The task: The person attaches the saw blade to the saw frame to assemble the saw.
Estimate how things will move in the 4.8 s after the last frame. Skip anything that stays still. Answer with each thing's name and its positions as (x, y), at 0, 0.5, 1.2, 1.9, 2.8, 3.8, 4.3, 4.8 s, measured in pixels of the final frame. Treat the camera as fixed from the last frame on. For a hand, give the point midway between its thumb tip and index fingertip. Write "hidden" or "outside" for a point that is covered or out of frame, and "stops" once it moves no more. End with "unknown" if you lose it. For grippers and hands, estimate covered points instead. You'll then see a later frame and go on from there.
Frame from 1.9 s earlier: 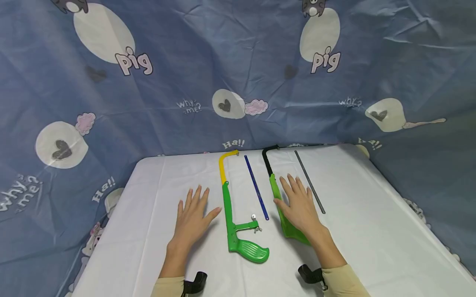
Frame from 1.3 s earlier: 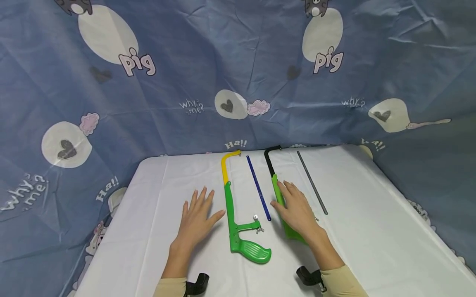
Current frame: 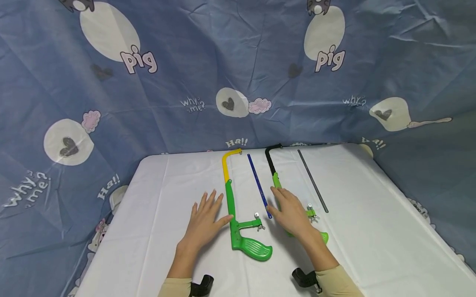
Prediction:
blue saw blade: (260, 186) (260, 186) (260, 186) (259, 186) (258, 185) (256, 186) (251, 181) (249, 180)
right hand: (264, 196) (262, 200) (262, 205) (263, 207) (263, 209) (258, 207) (253, 201) (250, 197)

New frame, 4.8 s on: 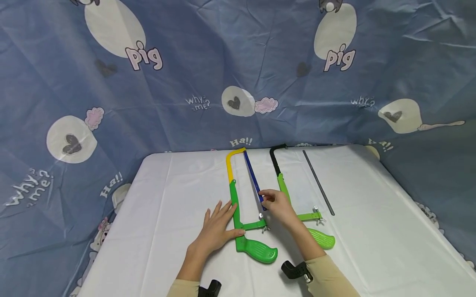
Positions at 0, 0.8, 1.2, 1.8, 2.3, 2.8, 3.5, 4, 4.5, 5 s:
right hand: (256, 198) (257, 198) (257, 200) (254, 205) (254, 207) (254, 207) (255, 209) (259, 222) (259, 233) (260, 231)

